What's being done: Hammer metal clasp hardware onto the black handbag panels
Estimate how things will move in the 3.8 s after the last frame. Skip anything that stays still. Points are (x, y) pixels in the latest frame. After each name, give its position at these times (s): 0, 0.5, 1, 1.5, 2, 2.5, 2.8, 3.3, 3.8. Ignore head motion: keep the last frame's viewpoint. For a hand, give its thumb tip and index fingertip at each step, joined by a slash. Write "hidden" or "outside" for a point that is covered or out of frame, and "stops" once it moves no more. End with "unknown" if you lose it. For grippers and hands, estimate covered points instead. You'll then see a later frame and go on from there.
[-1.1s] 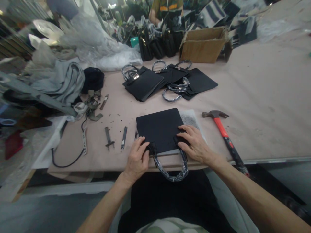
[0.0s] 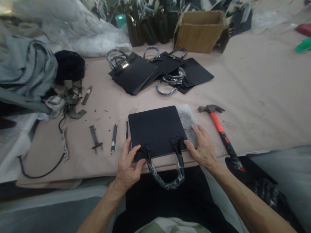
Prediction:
flat dark steel punch: (114, 138) (114, 138) (114, 138) (114, 135) (127, 133) (148, 140) (148, 141) (152, 144) (155, 143)
left hand: (142, 157)/(141, 147) (142, 158)/(141, 147) (108, 139)/(108, 140) (115, 139)/(111, 142) (133, 136)/(128, 131) (152, 144)/(153, 139) (152, 145)/(153, 140) (156, 147)/(158, 143) (157, 146)/(160, 143)
right hand: (187, 141)/(192, 125) (168, 152)/(168, 134) (168, 149)/(168, 133) (168, 150)/(168, 134) (168, 150)/(168, 133) (168, 150)/(168, 133) (169, 150)/(168, 133) (168, 150)/(168, 133) (177, 146)/(176, 133)

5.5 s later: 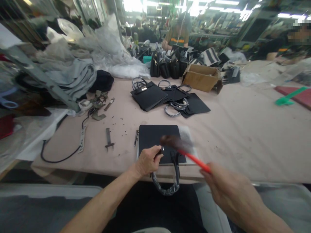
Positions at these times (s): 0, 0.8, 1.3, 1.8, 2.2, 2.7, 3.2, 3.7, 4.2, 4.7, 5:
claw hammer with red and black handle: (197, 161) (200, 143) (200, 143) (200, 143) (200, 143) (200, 143) (200, 144) (211, 141) (240, 151) (219, 153) (212, 153)
flat dark steel punch: (161, 151) (170, 149) (167, 142) (173, 142) (175, 144) (176, 144) (172, 146) (167, 148) stops
right hand: (210, 172)/(219, 183) (185, 145)/(189, 135) (174, 149)/(174, 138) (174, 149)/(174, 138) (174, 148)/(174, 138) (195, 147)/(195, 141) (202, 150)/(203, 153) (207, 145)/(210, 149) (223, 162)/(226, 171) unknown

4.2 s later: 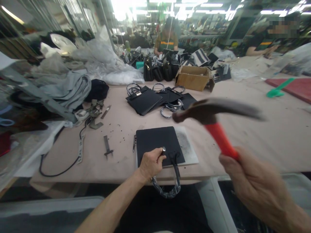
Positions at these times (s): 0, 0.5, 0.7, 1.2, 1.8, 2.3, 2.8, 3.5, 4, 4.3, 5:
claw hammer with red and black handle: (228, 149) (212, 152) (207, 153) (208, 150) (208, 150) (208, 150) (208, 150) (208, 150) (209, 151) (186, 156) hidden
flat dark steel punch: (163, 151) (164, 152) (163, 151) (164, 153) (122, 137) (121, 142) stops
thin round metal punch: (134, 143) (134, 143) (134, 143) (134, 143) (134, 143) (134, 139) (153, 148) (158, 151) (161, 151) stops
left hand: (163, 156)/(165, 155) (163, 156)/(164, 156) (163, 156)/(164, 155) (165, 157)/(165, 156) (122, 142)/(120, 141) (134, 142)/(133, 144) (154, 145)/(151, 143) (159, 152)/(161, 154) (161, 153)/(164, 156) stops

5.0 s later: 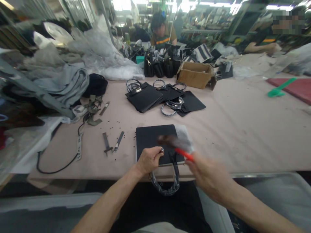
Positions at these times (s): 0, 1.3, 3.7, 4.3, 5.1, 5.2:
black handbag panel with wrapped handle: (157, 143) (158, 144) hidden (175, 107) stops
thin round metal punch: (161, 151) (133, 142) stops
left hand: (161, 153)/(163, 155) (134, 145)/(135, 148) unknown

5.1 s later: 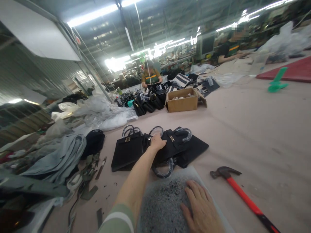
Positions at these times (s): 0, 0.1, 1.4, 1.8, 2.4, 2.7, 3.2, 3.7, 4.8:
black handbag panel with gold clasp: (127, 153) (127, 153) (142, 161) (141, 163) (138, 166) (156, 207) (170, 203) stops
two-pronged metal punch with crossbar: (100, 217) (100, 217) (100, 217) (100, 217) (100, 217) (100, 217) (100, 217) (100, 217) (98, 224)
left hand: (166, 141)/(161, 136) (167, 139)/(162, 137) (139, 141)/(136, 144) (127, 149)/(122, 152) (111, 178)/(109, 180) outside outside outside (104, 229)/outside
right hand: (186, 203)/(184, 191) (187, 203)/(184, 191) (183, 202)/(183, 190) (184, 201)/(183, 190) (183, 201)/(184, 193) (191, 199)/(187, 193) outside/(171, 229) outside/(164, 230) outside

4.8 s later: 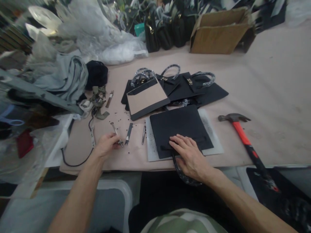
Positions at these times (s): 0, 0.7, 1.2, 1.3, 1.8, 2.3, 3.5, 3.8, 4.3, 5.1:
black handbag panel with gold clasp: (179, 131) (179, 131) (179, 131) (179, 131) (179, 131) (179, 131) (180, 132) (182, 136) (184, 141) (180, 139)
two-pronged metal punch with crossbar: (117, 133) (143, 144) (148, 146) (148, 147) (149, 149) (148, 147) (148, 140) (150, 146) (147, 146) (143, 149)
left hand: (123, 135)/(120, 138) (153, 147)/(152, 143) (157, 147)/(157, 145) (158, 147)/(158, 145) (159, 149)/(159, 146) (158, 147)/(158, 145) (157, 144)/(159, 143) (159, 151)/(161, 148) (157, 151)/(158, 148) (155, 155)/(155, 153)
right hand: (180, 157)/(169, 143) (179, 158)/(168, 144) (179, 157)/(168, 143) (179, 157)/(168, 143) (179, 157)/(169, 143) (179, 158)/(169, 143) (200, 164)/(184, 162) unknown

